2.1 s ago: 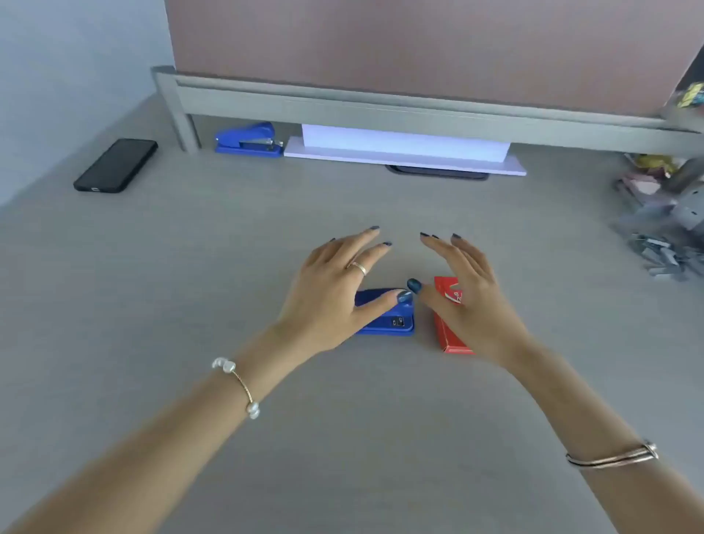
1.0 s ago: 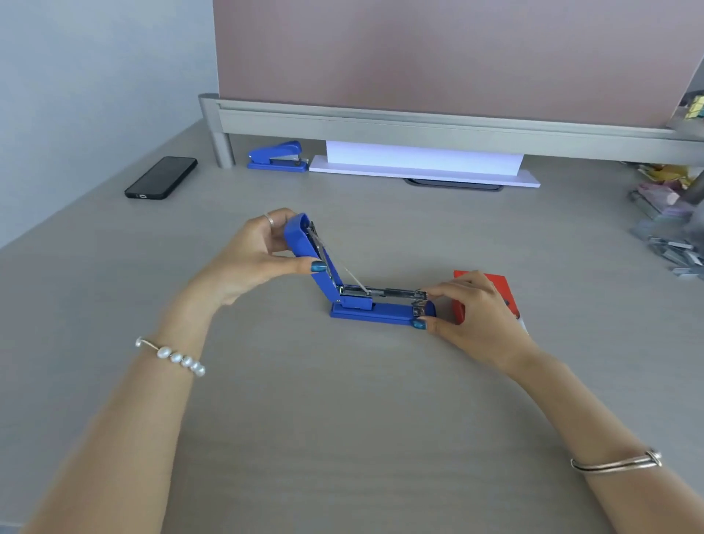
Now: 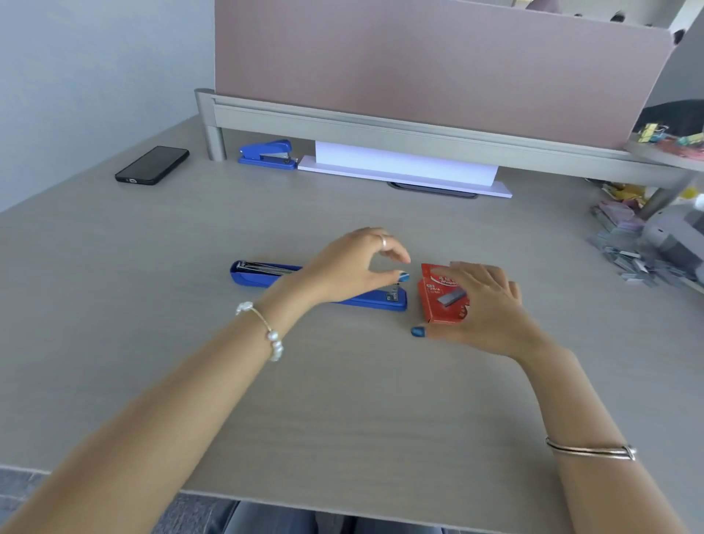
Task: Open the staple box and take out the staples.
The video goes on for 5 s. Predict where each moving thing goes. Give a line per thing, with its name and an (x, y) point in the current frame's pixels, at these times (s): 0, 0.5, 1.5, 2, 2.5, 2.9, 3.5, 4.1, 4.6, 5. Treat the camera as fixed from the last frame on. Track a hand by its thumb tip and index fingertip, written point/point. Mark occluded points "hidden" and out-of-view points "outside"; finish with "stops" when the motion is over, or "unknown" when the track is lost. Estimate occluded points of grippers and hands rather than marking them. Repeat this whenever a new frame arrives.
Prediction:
red staple box: (445, 293) (442, 289) (444, 280) (441, 284) (439, 281) (439, 280) (431, 282) stops
strip of silver staples: hidden hidden hidden hidden hidden hidden (430, 247) (427, 270) hidden hidden
left hand: (402, 272)/(409, 263) (418, 293)/(437, 271) (421, 281)/(433, 284) (430, 296)/(436, 291) (454, 315)/(439, 291) (448, 300)/(448, 287) (435, 252)/(436, 249) (427, 273)/(439, 263) (405, 263)/(436, 268) (422, 274)/(438, 263)
right hand: (418, 331)/(431, 270) (439, 305)/(422, 274) (433, 297)/(428, 273) (431, 298)/(425, 273) (434, 300)/(429, 281) (434, 301)/(429, 284) (427, 299)/(426, 282) stops

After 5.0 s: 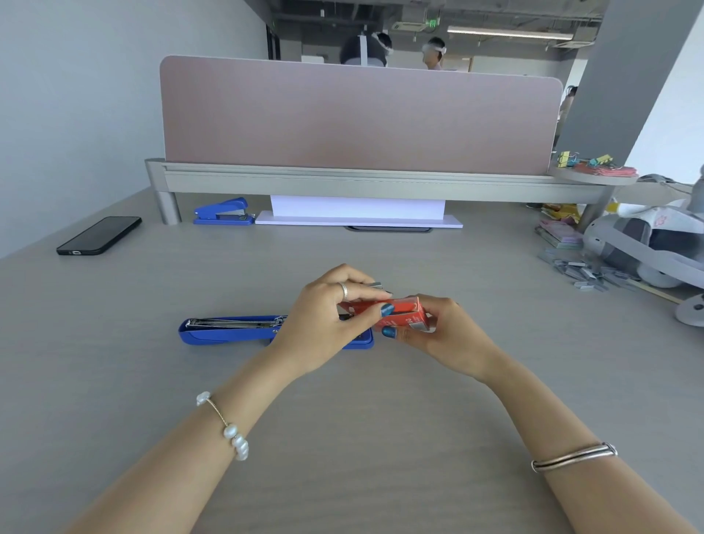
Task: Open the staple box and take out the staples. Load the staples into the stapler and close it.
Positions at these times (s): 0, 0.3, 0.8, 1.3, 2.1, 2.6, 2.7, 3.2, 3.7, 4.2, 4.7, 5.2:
blue stapler: (273, 329) (273, 329) (273, 329) (273, 329) (273, 329) (286, 337) (284, 340) (277, 340) (275, 341) (272, 341) (277, 338) (305, 340)
red staple box: (396, 313) (389, 313) (402, 307) (413, 330) (382, 343) stops
strip of silver staples: hidden hidden (360, 290) (344, 290) (367, 302) (349, 317) (348, 317) (347, 317) (343, 318) (334, 318) hidden hidden
left hand: (379, 305)/(393, 291) (389, 316)/(396, 298) (374, 298)/(388, 279) (341, 296)/(364, 276) (369, 307)/(364, 295) (307, 339)/(315, 305) (304, 337)/(313, 306) (290, 347)/(295, 311) (288, 347)/(294, 313) (260, 346)/(263, 311) (245, 324)/(243, 270) (331, 330)/(335, 292)
right hand: (386, 331)/(383, 314) (387, 332)/(382, 316) (394, 322)/(388, 299) (408, 365)/(401, 325) (383, 311)/(369, 299) (368, 317)/(354, 312) (367, 317)/(352, 314) (368, 318)/(351, 312) (364, 319)/(347, 314) (353, 328)/(342, 322) (361, 301)/(359, 325) (372, 302)/(355, 285)

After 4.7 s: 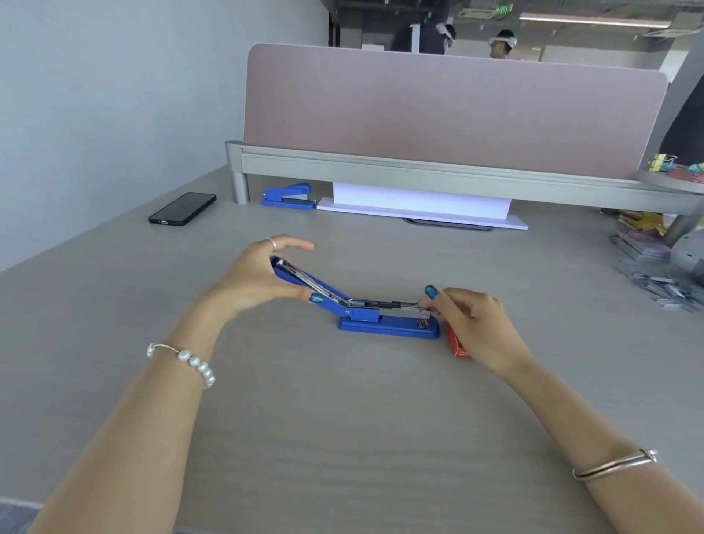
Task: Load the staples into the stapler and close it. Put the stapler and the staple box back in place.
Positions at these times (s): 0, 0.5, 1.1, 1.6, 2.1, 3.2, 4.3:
blue stapler: (361, 315) (394, 317) (397, 324) (390, 318) (388, 319) (388, 220) (388, 218)
red staple box: (459, 339) (459, 339) (459, 339) (459, 339) (488, 335) (453, 205) (444, 210)
left hand: (317, 300)/(318, 250) (399, 316)/(406, 280) (394, 326)/(405, 302) (388, 317)/(405, 294) (383, 323)/(395, 296) (383, 226)/(390, 210) (383, 224)/(388, 212)
right hand: (430, 292)/(425, 315) (442, 294)/(427, 275) (441, 320)/(418, 316) (462, 346)/(457, 283) (459, 364)/(451, 305) (439, 243)/(439, 215) (433, 246)/(431, 226)

